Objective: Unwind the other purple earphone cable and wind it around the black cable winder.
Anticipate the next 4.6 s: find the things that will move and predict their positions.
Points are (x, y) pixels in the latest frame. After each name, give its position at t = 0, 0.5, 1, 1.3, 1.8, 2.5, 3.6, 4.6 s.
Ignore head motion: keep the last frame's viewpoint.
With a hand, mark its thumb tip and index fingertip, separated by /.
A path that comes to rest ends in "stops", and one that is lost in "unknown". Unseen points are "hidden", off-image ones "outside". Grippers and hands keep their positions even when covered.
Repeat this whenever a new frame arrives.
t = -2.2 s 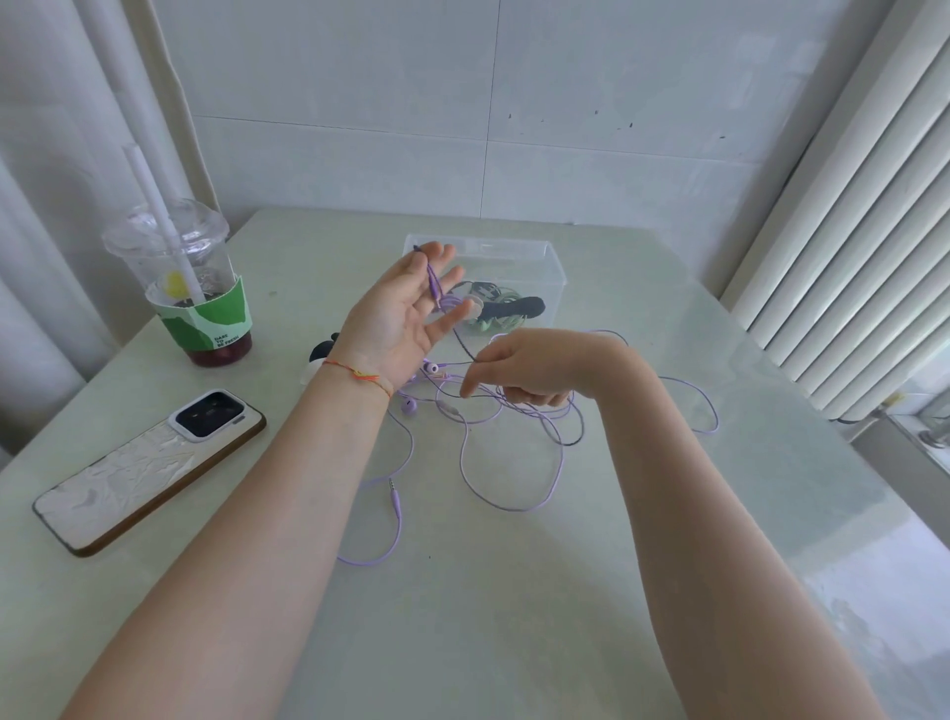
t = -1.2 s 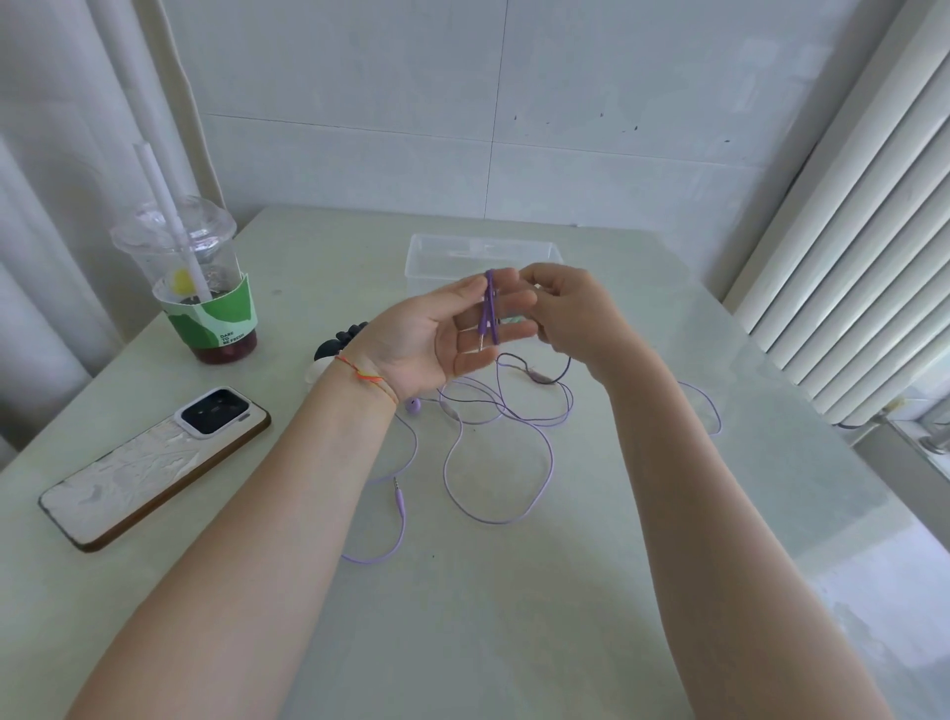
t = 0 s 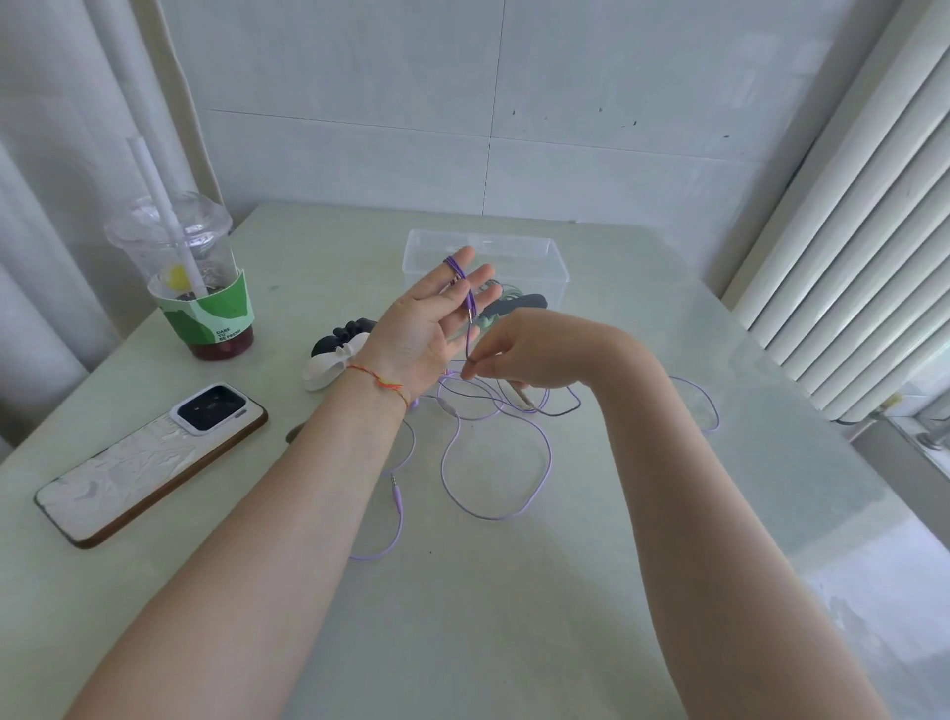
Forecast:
dark purple earphones: (469, 301) (472, 301) (497, 328) (502, 322) (477, 295) (476, 303) (441, 280) (477, 296)
left hand: (467, 288)/(478, 255) (481, 300)/(488, 273) (497, 313)/(519, 312) (501, 301)/(530, 305) (472, 276)/(486, 253) (477, 268)/(500, 280) (442, 278)/(451, 292) (472, 302)/(477, 317)
right hand: (471, 363)/(464, 374) (480, 330)/(489, 355) (510, 287)/(517, 295) (512, 280)/(517, 292) (496, 329)/(490, 344) (505, 338)/(506, 348) (555, 287)/(557, 321) (503, 315)/(494, 300)

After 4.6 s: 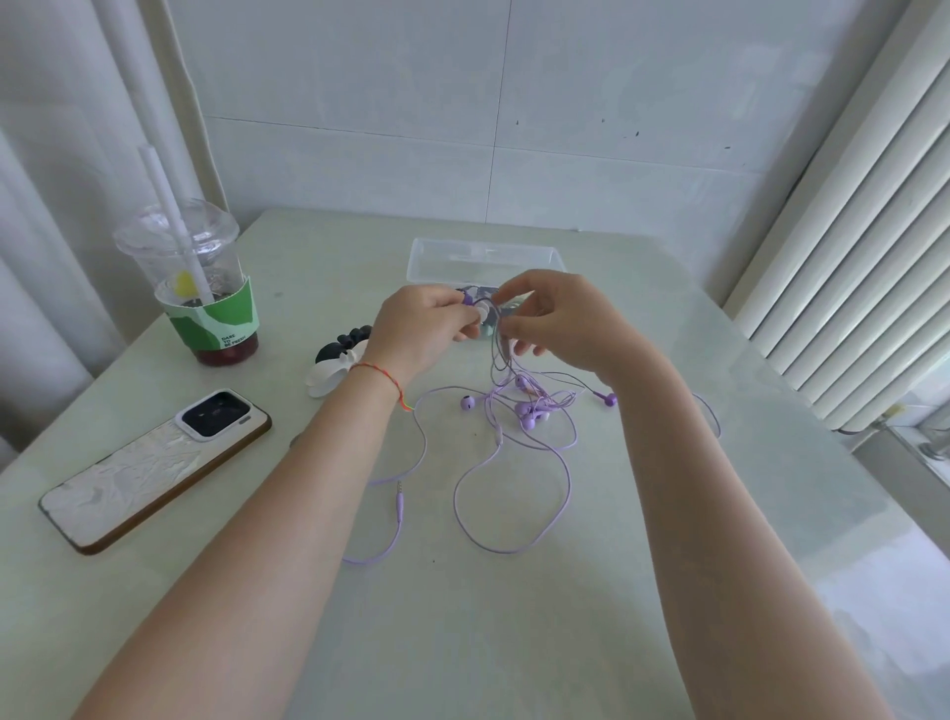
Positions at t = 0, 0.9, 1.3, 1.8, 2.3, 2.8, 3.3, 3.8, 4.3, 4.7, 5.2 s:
dark purple earphones: (481, 304) (433, 311) (443, 303) (414, 319) (485, 330) (496, 341) (457, 313) (465, 320) (481, 345) (472, 345) (466, 342)
left hand: (475, 310)/(481, 325) (428, 298)/(442, 299) (442, 291)/(458, 294) (408, 297)/(417, 300) (494, 309)/(508, 315) (507, 325)/(521, 332) (460, 287)/(477, 288) (470, 304)/(484, 309) (491, 328)/(505, 337) (482, 322)/(497, 335) (480, 320)/(490, 333)
right hand: (507, 324)/(497, 308) (562, 333)/(522, 321) (489, 346)/(483, 321) (536, 268)/(537, 280) (553, 259)/(545, 267) (549, 272)/(543, 266) (490, 352)/(481, 341) (493, 318)/(500, 326) (535, 320)/(495, 283) (502, 341)/(489, 334) (485, 326)/(483, 301)

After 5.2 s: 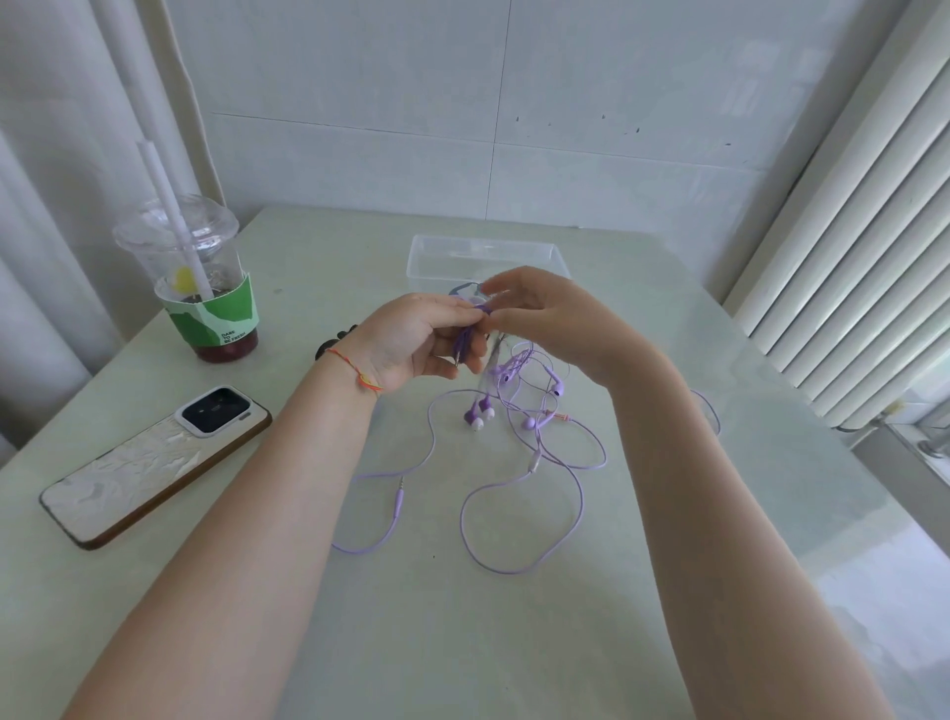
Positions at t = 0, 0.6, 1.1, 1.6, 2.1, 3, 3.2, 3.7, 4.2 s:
dark purple earphones: (466, 338) (422, 301) (469, 307) (464, 284) (467, 315) (460, 285) (472, 296) (488, 343) (481, 319)
left hand: (480, 316)/(490, 329) (407, 276)/(414, 272) (462, 291)/(470, 292) (456, 266)/(476, 252) (470, 286)/(493, 293) (427, 238)/(472, 257) (455, 247)/(488, 268) (498, 294)/(520, 343) (470, 292)/(480, 309)
right hand: (486, 322)/(484, 298) (549, 308)/(524, 309) (515, 307)/(484, 277) (486, 328)/(469, 343) (508, 300)/(502, 316) (502, 331)/(498, 350) (501, 322)/(502, 342) (515, 305)/(508, 304) (501, 296)/(489, 297)

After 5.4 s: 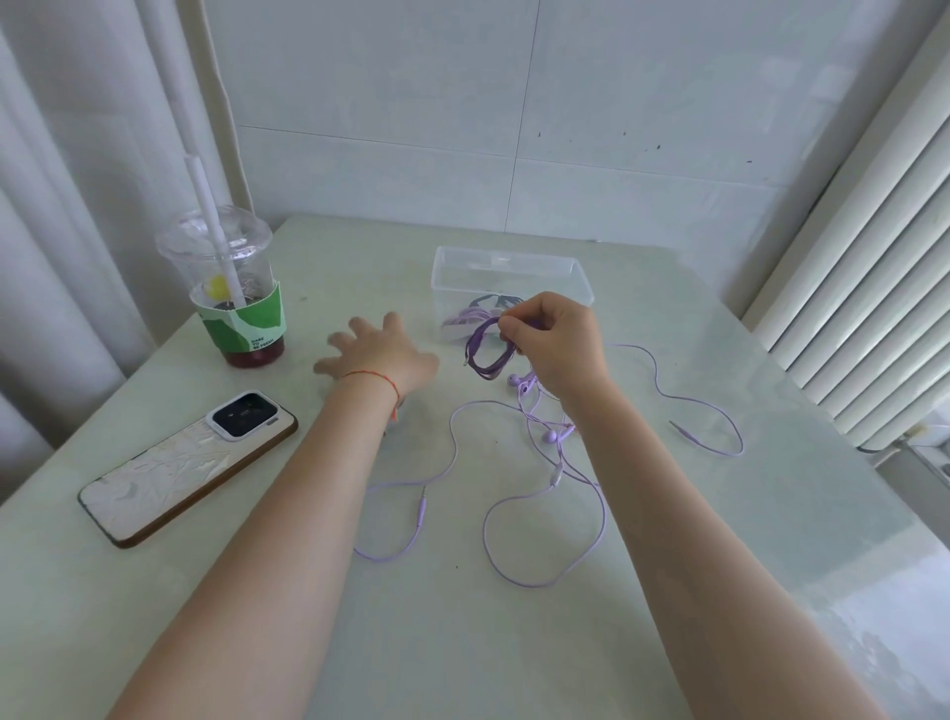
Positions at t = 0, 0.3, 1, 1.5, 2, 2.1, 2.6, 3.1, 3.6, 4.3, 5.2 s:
dark purple earphones: (488, 346) (495, 343) (510, 326) (522, 314) (544, 307) (541, 310) (547, 309) (549, 303) (538, 302) (526, 311) (533, 316)
black cable winder: hidden hidden (493, 322) (502, 338) (532, 331) (528, 330) (531, 330) (535, 327) (520, 347) (531, 327) (536, 324)
white cable winder: hidden (449, 365) (453, 403) stops
left hand: (415, 363)/(392, 335) (445, 369)/(453, 369) (490, 325)/(487, 289) (493, 332)/(529, 313) (515, 332)/(491, 299) (514, 321)/(503, 304) (512, 336)/(528, 310) (526, 318)/(526, 307) (519, 330)/(524, 337) (529, 327)/(524, 303) (548, 325)/(537, 298)
right hand: (508, 328)/(508, 326) (513, 322)/(514, 321) (526, 307)/(523, 308) (536, 303)/(527, 309) (544, 308)/(531, 312) (540, 310)/(531, 312) (543, 311)/(539, 310) (538, 313)/(535, 311) (555, 288)/(550, 294) (545, 290)/(543, 290) (545, 294)/(545, 296)

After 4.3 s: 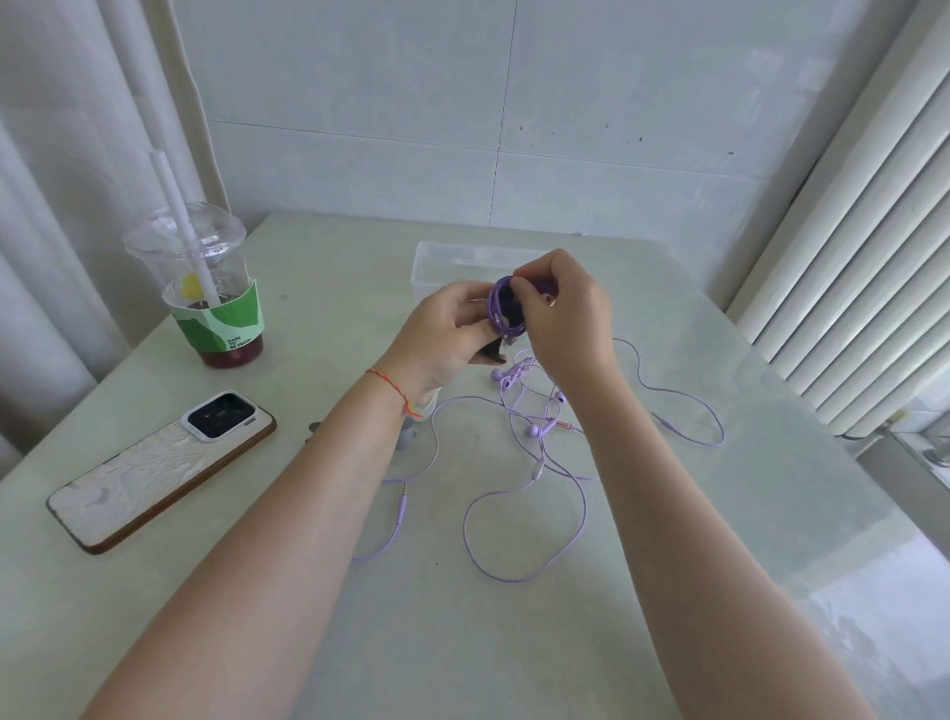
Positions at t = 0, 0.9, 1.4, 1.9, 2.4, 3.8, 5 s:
dark purple earphones: (505, 306) (512, 311) (510, 309) (505, 305) (510, 317) (492, 313) (455, 301)
black cable winder: (502, 321) (504, 316) (502, 310) (508, 304) (513, 308) (481, 311) (455, 282)
left hand: (508, 322)/(503, 297) (525, 319)/(515, 293) (503, 320)/(511, 292) (487, 311)/(511, 299) (508, 293)/(498, 323) (482, 308)/(495, 303) (456, 288)/(453, 290)
right hand: (524, 284)/(521, 284) (524, 287)/(523, 289) (526, 285)/(524, 285) (523, 288)/(522, 292) (529, 294)/(527, 295) (506, 306)/(504, 308) (501, 293)/(487, 304)

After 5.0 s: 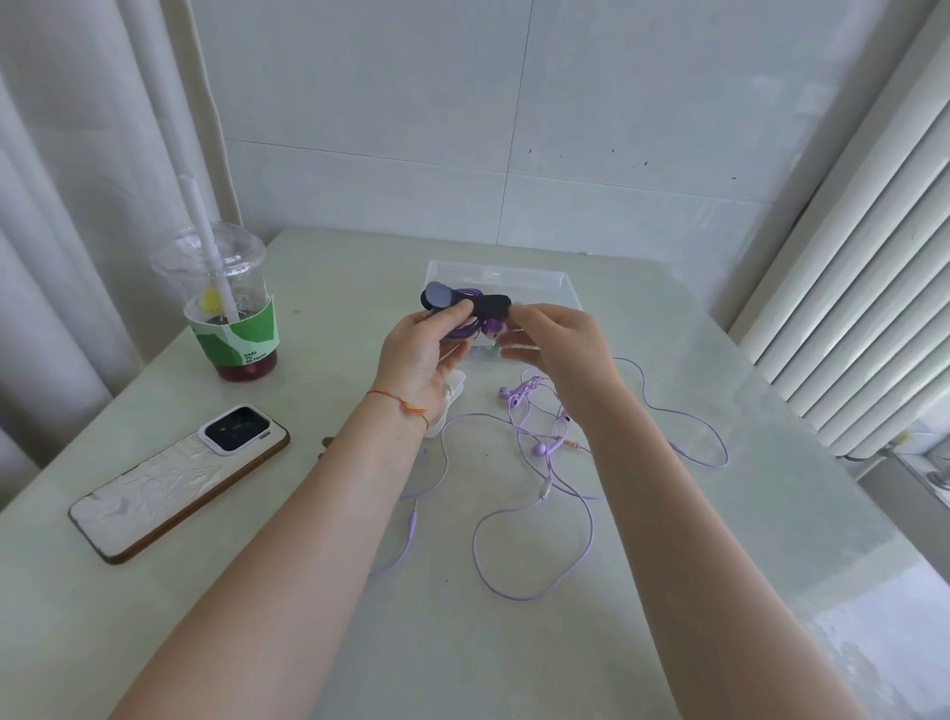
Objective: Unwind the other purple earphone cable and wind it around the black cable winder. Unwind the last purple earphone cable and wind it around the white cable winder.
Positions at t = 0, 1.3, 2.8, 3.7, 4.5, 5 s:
dark purple earphones: (468, 322) (482, 302) (482, 302) (482, 302) (482, 302) hidden
light purple earphones: (545, 454) (545, 454) (517, 419) (518, 413) (529, 411) (486, 393)
left hand: (467, 308)/(464, 309) (435, 314)/(431, 288) (488, 340)/(495, 349) (495, 329)/(504, 363) (513, 341)/(510, 362) (477, 316)/(486, 327)
right hand: (511, 314)/(497, 324) (520, 280)/(500, 284) (519, 358)/(516, 361) (505, 350)/(514, 349) (524, 299)/(539, 331) (496, 382)/(497, 379)

